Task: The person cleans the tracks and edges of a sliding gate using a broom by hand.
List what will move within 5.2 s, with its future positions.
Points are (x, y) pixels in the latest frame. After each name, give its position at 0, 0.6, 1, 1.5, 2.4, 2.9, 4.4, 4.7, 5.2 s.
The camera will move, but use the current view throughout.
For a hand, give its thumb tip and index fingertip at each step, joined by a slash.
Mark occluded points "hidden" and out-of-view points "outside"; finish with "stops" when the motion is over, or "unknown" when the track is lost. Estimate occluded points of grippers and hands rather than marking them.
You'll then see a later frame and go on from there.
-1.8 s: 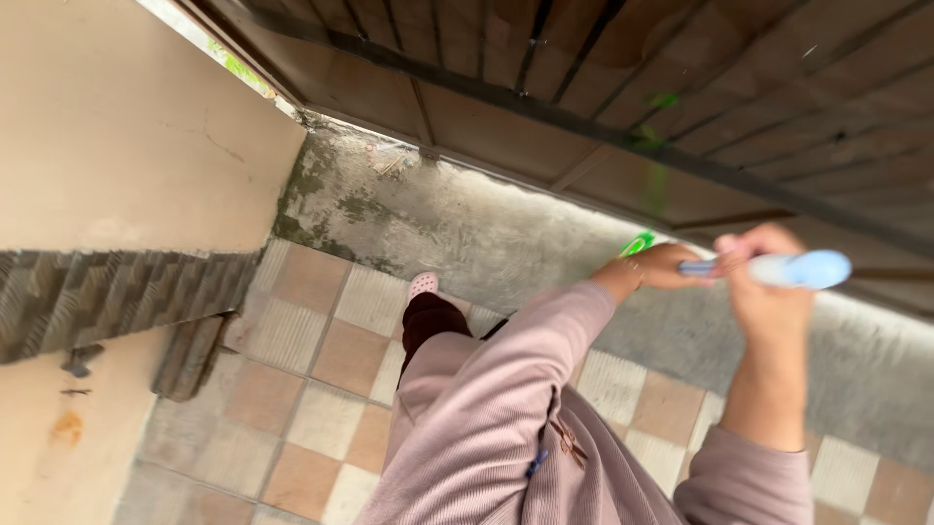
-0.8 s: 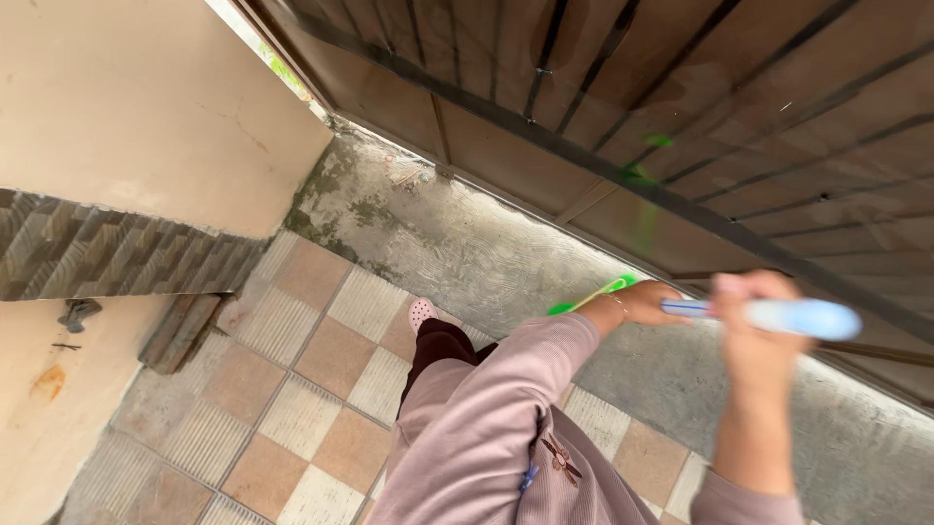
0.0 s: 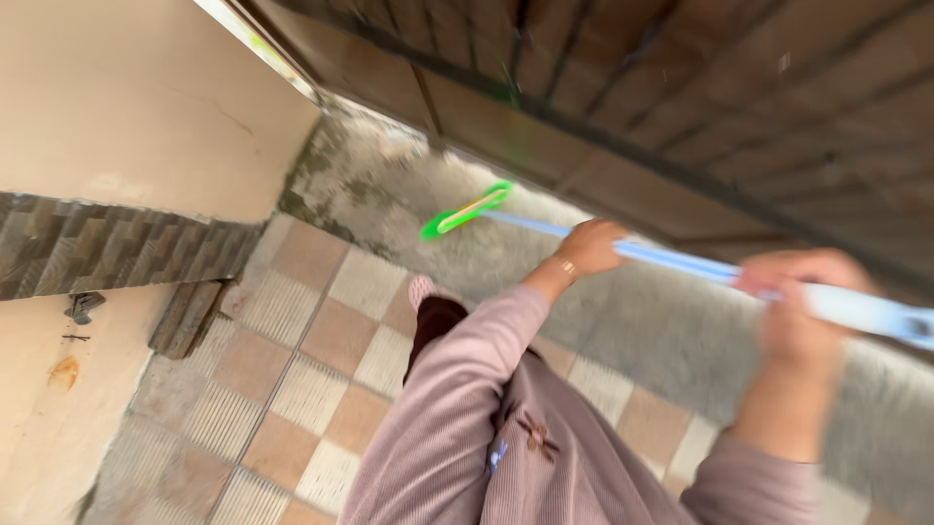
green broom with blue handle: (630, 249) (650, 287) (495, 233) (581, 241) (422, 201) (415, 173) (579, 235) (659, 306) (624, 254)
left hand: (628, 255)/(626, 241) (647, 298)/(641, 289) (503, 236)/(494, 226) (605, 243)/(587, 245) (464, 219)/(455, 221) (451, 182)/(439, 190) (604, 248)/(582, 248) (678, 336)/(659, 319) (634, 263)/(612, 264)
right hand: (784, 279)/(779, 284) (691, 333)/(700, 343) (569, 284)/(575, 285) (651, 257)/(663, 266) (415, 196)/(429, 201) (442, 194)/(456, 211) (694, 238)/(689, 286) (659, 306)/(662, 321) (719, 285)/(717, 297)

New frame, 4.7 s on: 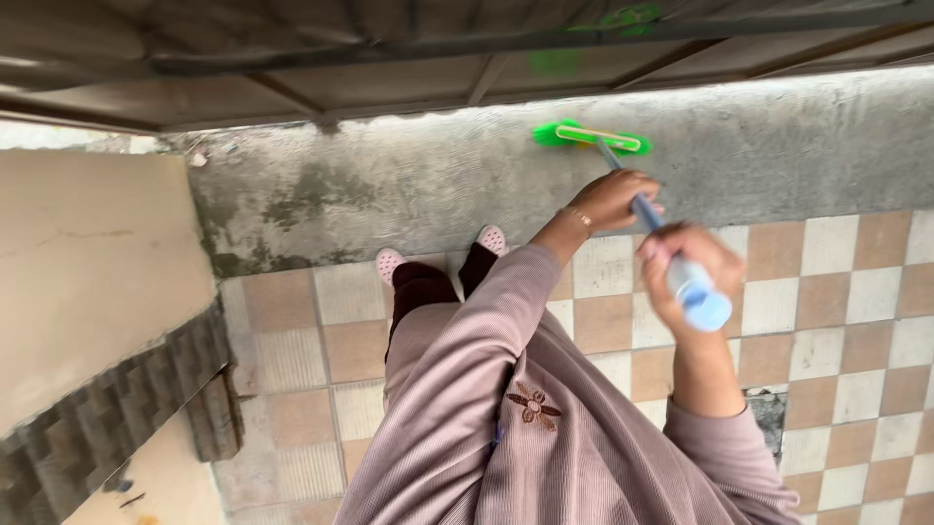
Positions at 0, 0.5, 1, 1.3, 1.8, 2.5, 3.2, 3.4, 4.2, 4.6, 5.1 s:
green broom with blue handle: (642, 209) (584, 174) (317, 216) (228, 266) (122, 205) (136, 142) (27, 132) outside (48, 179) (29, 139) (32, 138)
left hand: (666, 213)/(641, 206) (593, 165)/(572, 176) (345, 177)/(339, 202) (299, 236)/(296, 233) (218, 165)/(201, 181) (208, 135)/(204, 139) (132, 105)/(140, 127) (111, 84)/(126, 113) (166, 147)/(155, 160) (112, 105)/(102, 122) (169, 106)/(167, 127)
right hand: (653, 235)/(662, 246) (702, 183)/(703, 190) (352, 277)/(369, 245) (99, 329)/(114, 310) outside (35, 90)/(58, 94) outside outside outside (68, 171)/(83, 174) outside

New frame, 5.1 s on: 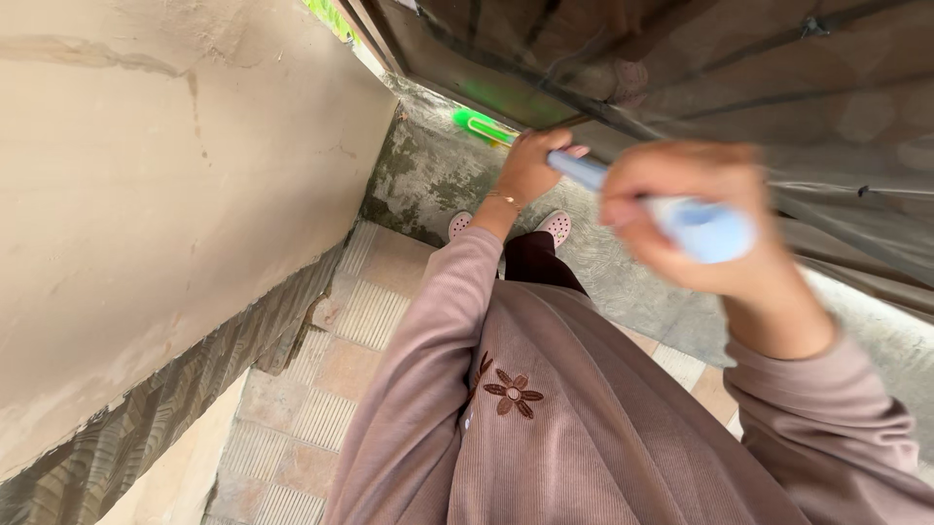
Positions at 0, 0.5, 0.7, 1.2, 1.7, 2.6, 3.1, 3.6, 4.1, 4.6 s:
green broom with blue handle: (569, 163) (520, 159) (554, 162) (513, 161) (463, 151) (525, 162) (493, 137) (482, 136) (523, 100) (428, 73)
left hand: (591, 149)/(564, 155) (525, 151)/(508, 144) (560, 146)/(544, 145) (531, 145)/(507, 161) (491, 129)/(468, 145) (549, 141)/(524, 152) (505, 115)/(481, 127) (498, 138)/(472, 131) (536, 87)/(509, 111) (441, 73)/(431, 68)
right hand: (618, 212)/(623, 217) (624, 248)/(617, 251) (742, 275)/(726, 263) (629, 114)/(632, 143) (450, 200)/(468, 200) (533, 202)/(547, 212) (544, 197)/(555, 204) (613, 229)/(607, 233) (665, 126)/(657, 127) (433, 48)/(453, 53)

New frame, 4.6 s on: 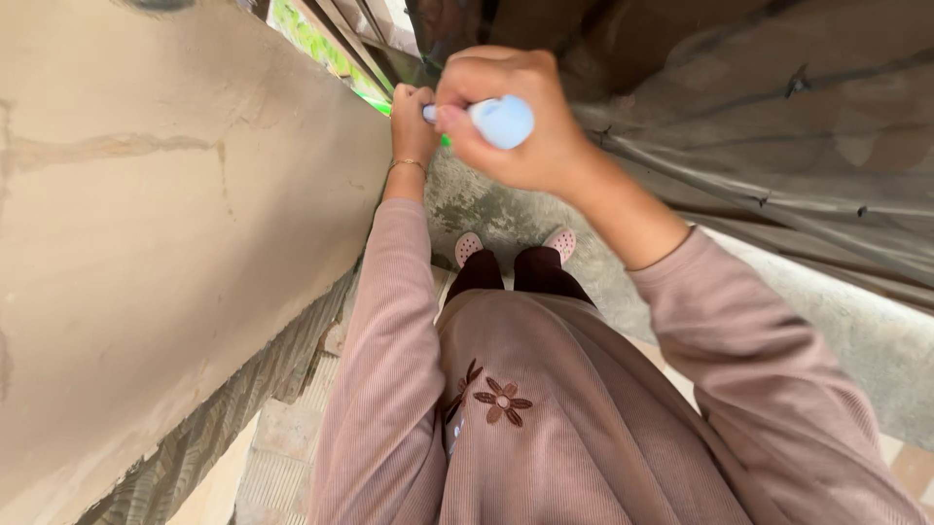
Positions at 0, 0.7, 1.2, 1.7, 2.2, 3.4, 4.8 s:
green broom with blue handle: (433, 114) (445, 89) (454, 138) (542, 172) (561, 187) (529, 115) (552, 159)
left hand: (443, 106)/(433, 101) (437, 86)/(424, 83) (459, 137)/(441, 112) (551, 167)/(533, 144) (533, 192)/(562, 190) (499, 137)/(510, 130) (531, 130)/(510, 127)
right hand: (445, 111)/(464, 113) (425, 118)/(433, 97) (455, 156)/(441, 144) (539, 183)/(545, 181) (545, 190)/(552, 183) (501, 122)/(512, 128) (588, 197)/(578, 189)

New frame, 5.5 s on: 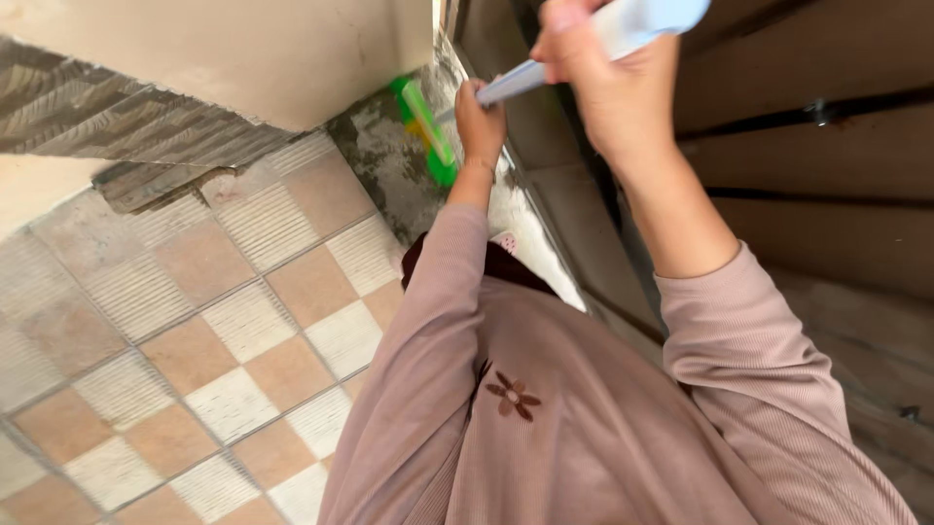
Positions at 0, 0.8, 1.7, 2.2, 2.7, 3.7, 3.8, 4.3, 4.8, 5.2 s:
green broom with blue handle: (496, 90) (498, 48) (511, 46) (470, 63) (502, 36) (505, 73) (484, 84) (470, 116) (464, 111) (481, 142)
left hand: (500, 86)/(485, 96) (521, 73)/(497, 88) (535, 70)/(508, 77) (501, 82)/(475, 82) (527, 79)/(516, 85) (519, 111)/(495, 117) (515, 98)/(490, 98) (502, 153)/(484, 140) (493, 138)/(485, 131) (495, 178)/(490, 167)
right hand: (562, 7)/(566, 29) outside (609, 52)/(600, 88) (471, 118)/(495, 136) outside (481, 59)/(495, 81) (501, 70)/(512, 105) (458, 79)/(471, 80) (440, 56)/(455, 82) (472, 113)/(489, 136)

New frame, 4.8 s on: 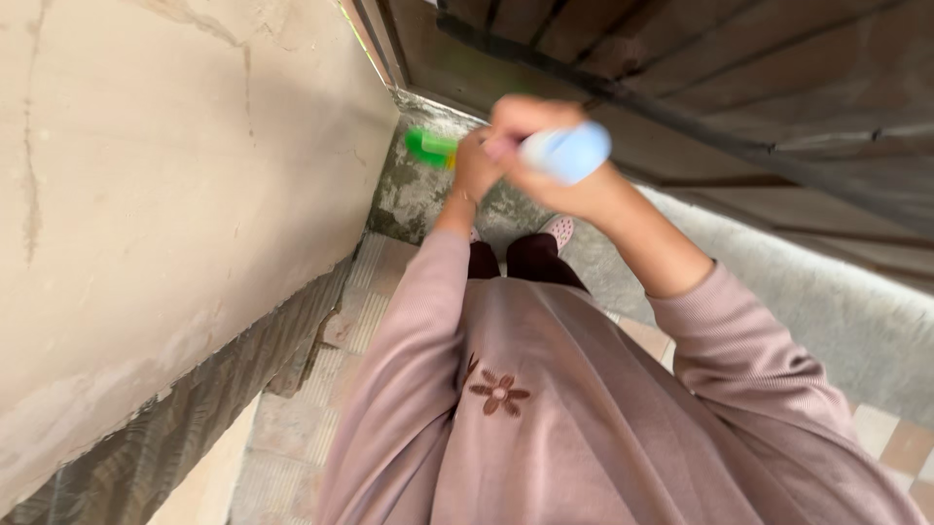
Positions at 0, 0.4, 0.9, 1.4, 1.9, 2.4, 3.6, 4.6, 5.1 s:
green broom with blue handle: (493, 149) (527, 162) (523, 139) (586, 100) (578, 164) (650, 241) (487, 203) (554, 194) (527, 184)
left hand: (514, 140)/(502, 139) (540, 169)/(529, 164) (507, 120)/(492, 127) (576, 78)/(537, 100) (582, 160)/(573, 149) (617, 175)/(589, 192) (595, 297)/(602, 286) (527, 205)/(511, 188) (526, 171)/(516, 158)
right hand: (485, 146)/(505, 153) (547, 169)/(568, 172) (614, 197)/(621, 204) (804, 73)/(763, 131) (616, 149)/(612, 165) outside (501, 233)/(509, 218) (588, 246)/(582, 206) (530, 205)/(528, 156)

